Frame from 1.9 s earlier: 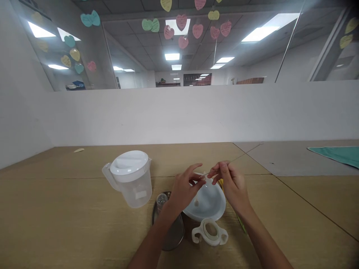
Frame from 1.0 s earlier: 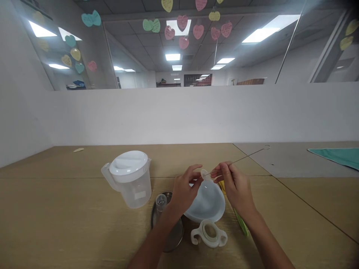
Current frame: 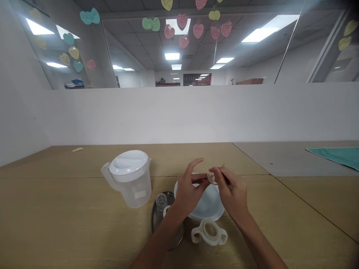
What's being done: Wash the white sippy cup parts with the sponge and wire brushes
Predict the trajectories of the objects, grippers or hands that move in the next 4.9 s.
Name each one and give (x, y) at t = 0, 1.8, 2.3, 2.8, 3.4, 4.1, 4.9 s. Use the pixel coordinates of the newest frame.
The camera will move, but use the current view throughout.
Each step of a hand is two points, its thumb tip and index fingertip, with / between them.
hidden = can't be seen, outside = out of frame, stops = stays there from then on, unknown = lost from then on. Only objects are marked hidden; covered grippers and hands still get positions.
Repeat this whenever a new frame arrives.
thin wire brush: (222, 167) (237, 176) (248, 172) (258, 169) (222, 181) (211, 193) (200, 197)
clear weighted straw with disc top: (211, 178) (219, 180) (216, 182) (210, 200) (206, 194) (200, 187) (218, 182)
left hand: (213, 180)/(203, 160) (215, 182)/(214, 176) (211, 185)/(219, 180) (203, 203)/(209, 208) (198, 210)/(205, 214) (202, 185)/(196, 183) (219, 189)/(217, 184)
right hand: (215, 170)/(210, 179) (249, 170)/(252, 186) unknown

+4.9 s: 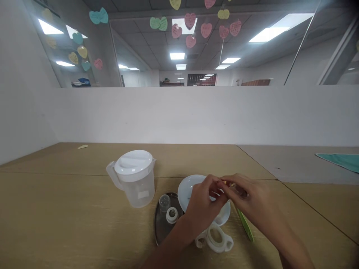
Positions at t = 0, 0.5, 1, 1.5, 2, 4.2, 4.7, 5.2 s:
clear weighted straw with disc top: (225, 187) (245, 211) (228, 236) (223, 219) hidden hidden hidden (217, 235)
white screw lid with spout: (172, 215) (172, 215) (172, 215) (172, 215) (172, 215) hidden (178, 203) (212, 200)
sippy cup with white handles: (215, 238) (222, 242) (220, 240) (216, 242) stops
left hand: (227, 194)/(224, 188) (223, 265)/(227, 238) (226, 257)/(229, 231) (225, 244)/(228, 239) (218, 238)/(217, 230) unknown
right hand: (223, 183)/(221, 185) (236, 189)/(243, 199) (215, 212)/(226, 221) (214, 202)/(224, 210) (218, 220)/(221, 225) (214, 237)/(202, 219) (204, 221)/(200, 199) (210, 196)/(199, 186)

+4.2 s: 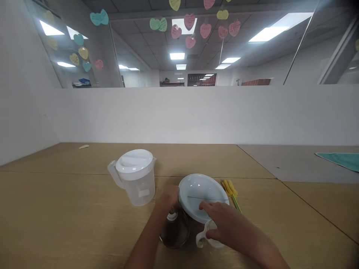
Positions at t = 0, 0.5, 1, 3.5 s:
white screw lid with spout: hidden (177, 200) (209, 197) (234, 229)
right hand: (213, 234)/(201, 216) (203, 218)/(199, 197) (208, 194)/(198, 184) (237, 232)/(228, 231)

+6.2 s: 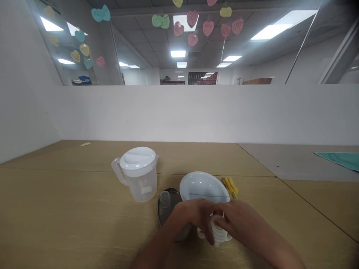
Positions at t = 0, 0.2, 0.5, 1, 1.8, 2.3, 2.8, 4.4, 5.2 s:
left hand: (213, 245)/(226, 225) (213, 248)/(220, 223) (212, 243)/(218, 225) (210, 243)/(219, 218) (182, 193)/(185, 181) unknown
right hand: (221, 219)/(217, 223) (227, 236)/(214, 222) (216, 229)/(222, 224) (216, 233)/(218, 218) (214, 235)/(217, 221) (215, 236)/(218, 220) (214, 235)/(218, 220) (216, 233)/(214, 228) (220, 238)/(214, 217)

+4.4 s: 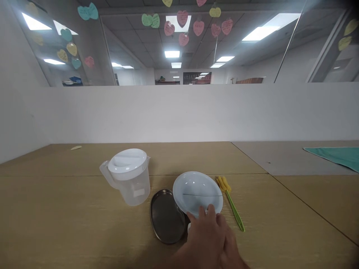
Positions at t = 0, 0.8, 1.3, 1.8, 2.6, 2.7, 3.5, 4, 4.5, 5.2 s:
white screw lid with spout: hidden hidden hidden hidden (207, 227) (207, 227) (212, 233) (215, 235) (211, 232) (217, 208)
sippy cup with white handles: hidden hidden hidden hidden (201, 231) (202, 231) (207, 238) (211, 239) (209, 238) (203, 233)
left hand: (216, 229)/(218, 221) (223, 246)/(221, 209) (215, 245)/(228, 230) (227, 226)/(222, 214) (203, 214)/(205, 201) (201, 211)/(203, 202) unknown
right hand: (208, 235)/(207, 229) (212, 240)/(206, 218) unknown

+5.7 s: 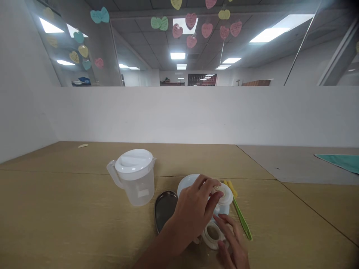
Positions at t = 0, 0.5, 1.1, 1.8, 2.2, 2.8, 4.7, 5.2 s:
clear weighted straw with disc top: (217, 210) (227, 203) (234, 198) (240, 200) (256, 206) (237, 205) hidden hidden
white screw lid with spout: (223, 194) (236, 213) (223, 199) (222, 202) (223, 202) (220, 201) (232, 207) (232, 217)
left hand: (220, 193)/(223, 188) (234, 213)/(234, 210) (218, 192)/(219, 192) (218, 191)/(216, 196) (218, 191)/(216, 195) (219, 195)/(216, 195) (232, 208)/(229, 202) (238, 221)/(240, 216)
right hand: (220, 242)/(215, 218) (226, 234)/(221, 217) (226, 217)/(224, 201) (232, 215)/(226, 204) (242, 207)/(242, 198) (233, 214)/(224, 206) (244, 220)/(230, 198) (226, 186)/(215, 195)

